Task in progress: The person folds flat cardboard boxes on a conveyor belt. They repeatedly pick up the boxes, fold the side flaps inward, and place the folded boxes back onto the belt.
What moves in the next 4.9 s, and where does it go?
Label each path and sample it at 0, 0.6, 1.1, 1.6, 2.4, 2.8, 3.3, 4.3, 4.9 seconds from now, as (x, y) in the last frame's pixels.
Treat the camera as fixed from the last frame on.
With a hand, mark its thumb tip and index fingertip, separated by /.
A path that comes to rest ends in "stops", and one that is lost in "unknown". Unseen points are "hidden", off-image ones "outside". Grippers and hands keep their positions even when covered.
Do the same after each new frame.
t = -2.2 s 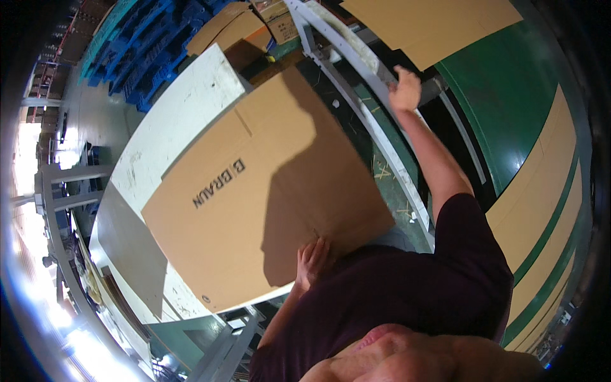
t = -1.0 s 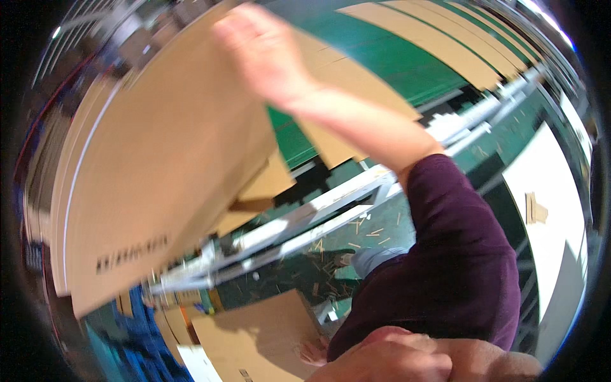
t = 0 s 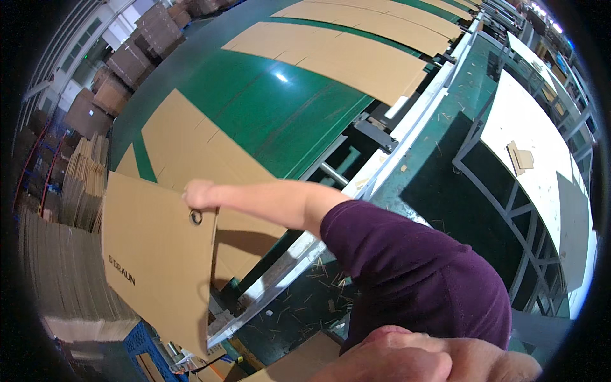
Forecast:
flat B|BRAUN cardboard box: (158, 253) (233, 253) (218, 354) outside outside outside outside outside outside
left hand: (311, 325)/(306, 323) (310, 325)/(307, 324) (337, 349)/(334, 349) (359, 358)/(357, 361) (380, 348)/(368, 356) (377, 346)/(370, 353) (375, 349)/(370, 356) (376, 346)/(365, 361) (377, 348)/(360, 363)
right hand: (187, 201)/(194, 203) (303, 214)/(305, 215) outside/(298, 380) (354, 381)/(353, 379) (252, 312)/(243, 314) (334, 378)/(319, 381) (361, 369)/outside (374, 346)/(362, 362) (364, 339)/(357, 358)

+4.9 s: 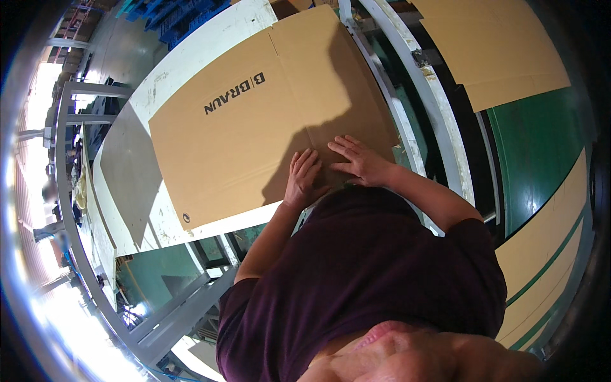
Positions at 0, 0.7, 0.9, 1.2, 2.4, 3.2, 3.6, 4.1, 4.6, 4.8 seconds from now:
flat B|BRAUN cardboard box: (492, 53) (501, 52) (507, 54) (499, 73) (285, 136) (276, 124) (251, 126) (243, 124) (260, 117) (259, 118)
left hand: (328, 185)/(320, 161) (317, 189)/(314, 165) (320, 189)/(316, 164) (324, 188)/(320, 163) (330, 181)/(327, 168) (323, 180)/(322, 164) (325, 178)/(322, 165) (327, 177)/(321, 155) (159, 172)/(162, 179) (154, 167)/(162, 176)
right hand: (351, 179)/(334, 163) (482, 103)/(484, 90) (499, 97)/(503, 85) (573, 105)/(577, 110) (351, 165)/(345, 157) (437, 113)/(445, 105) (340, 165)/(332, 159) (336, 107)/(339, 82) (325, 45)/(342, 33) (325, 50)/(336, 37)

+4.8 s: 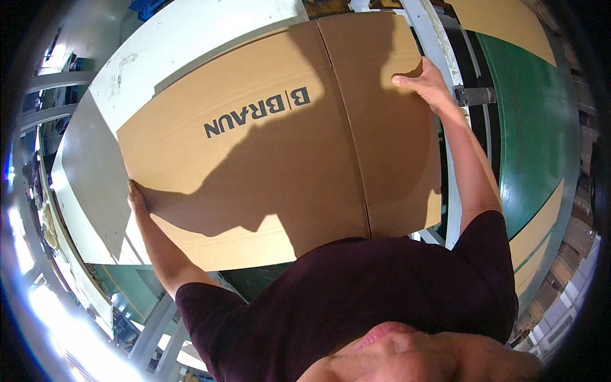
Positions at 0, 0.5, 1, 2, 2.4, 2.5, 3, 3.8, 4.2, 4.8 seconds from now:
flat B|BRAUN cardboard box: (286, 143) (284, 143) (278, 151) (305, 127) stops
flat B|BRAUN cardboard box: (506, 24) (506, 24) (506, 24) (506, 24) (506, 24) (506, 24) (555, 100) (486, 54) (493, 118) (359, 194)
left hand: (129, 182)/(139, 189) (157, 179)/(152, 182) (369, 231)/(372, 213) (348, 238)/(350, 222) (343, 243)/(345, 226) (342, 242)/(343, 225) (347, 222)/(348, 206) (348, 219)/(354, 207) (359, 218)/(362, 204) (360, 226)/(359, 217)
right hand: (394, 78)/(402, 59) (384, 73)/(407, 54) (402, 68)/(415, 65) (451, 39)/(452, 36) (453, 26)/(448, 15) (456, 24)/(452, 14) (537, 146)/(542, 143) (479, 101)/(476, 101) (420, 192)/(414, 185) (358, 232)/(351, 221)

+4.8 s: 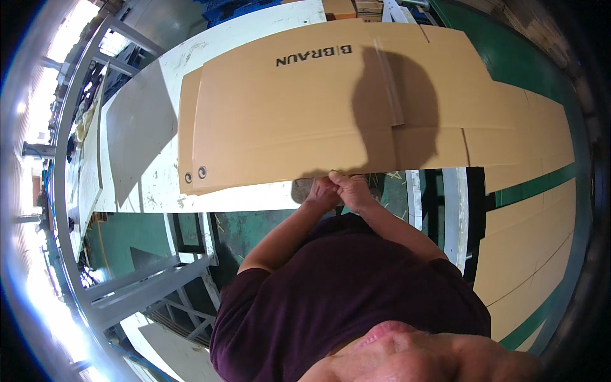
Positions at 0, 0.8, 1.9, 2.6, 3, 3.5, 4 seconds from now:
flat B|BRAUN cardboard box: (329, 110) (318, 103) (305, 114) (303, 107) (303, 107) (302, 107) (317, 108)
left hand: (343, 184)/(343, 176) (352, 169)/(355, 158) (176, 126)/(176, 133) (172, 119)/(170, 136) (191, 116)/(185, 122) (357, 178)/(363, 155) (351, 175)/(358, 154)
right hand: (335, 172)/(331, 163) (416, 151)/(418, 137) (382, 67)/(395, 65) (377, 70)/(396, 67) (375, 67)/(391, 63) (375, 74)/(401, 67) (386, 107)/(401, 94)

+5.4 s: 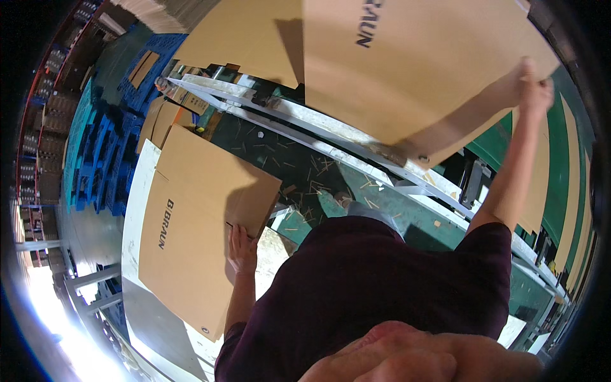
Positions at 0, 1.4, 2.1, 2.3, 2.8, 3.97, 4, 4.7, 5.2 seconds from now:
flat B|BRAUN cardboard box: (415, 72) (208, 234) (205, 222) (192, 244) (191, 250) (166, 242) (166, 242) (190, 217) (200, 219)
flat B|BRAUN cardboard box: (248, 38) (248, 38) (248, 38) (248, 38) (248, 38) (248, 38) (248, 38) (248, 38) (281, 13)
left hand: (255, 240)/(243, 227) (279, 242)/(269, 233) (264, 241)/(257, 237) (265, 241)/(259, 238) (265, 240)/(257, 237) (270, 227)/(265, 220) (270, 228)/(264, 220) (261, 240)/(248, 231) (256, 244)/(245, 233)
right hand: (524, 68)/(530, 72) (244, 271)/(245, 276) (300, 121)/(298, 110) (265, 208)/(252, 206) (271, 229)/(263, 227) (202, 127)/(218, 124) (202, 127)/(217, 124) (344, 86)/(336, 70) (334, 55)/(326, 42)

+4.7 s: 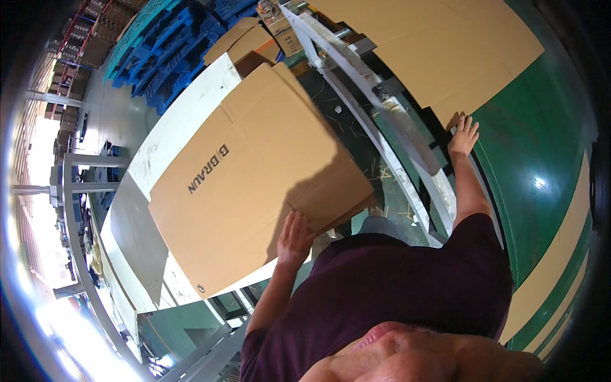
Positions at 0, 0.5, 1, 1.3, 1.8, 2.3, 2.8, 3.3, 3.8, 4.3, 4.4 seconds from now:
flat B|BRAUN cardboard box: (253, 177) (254, 178) (252, 183) (253, 185) (169, 267) hidden hidden hidden hidden hidden hidden
flat B|BRAUN cardboard box: (449, 53) (474, 57) (460, 96) (451, 85) (277, 192) (272, 189) (273, 175) (248, 196) (246, 201) (249, 188) (248, 180)
left hand: (312, 234)/(305, 219) (302, 232)/(299, 217) (304, 232)/(299, 215) (308, 232)/(300, 216) (318, 222)/(311, 210) (320, 271)/(319, 260) (320, 232)/(318, 229) (320, 235)/(317, 234) (321, 236)/(318, 232) (319, 237)/(313, 223) (312, 237)/(308, 223)
right hand: (456, 131)/(459, 113) (493, 124)/(495, 108) (492, 143)/(499, 150) (471, 141)/(468, 134) (336, 240)/(323, 230) (311, 223)/(313, 239) (422, 136)/(424, 127) (329, 219)/(319, 213) (333, 220)/(324, 214) (323, 167)/(317, 136) (310, 148)/(309, 114)

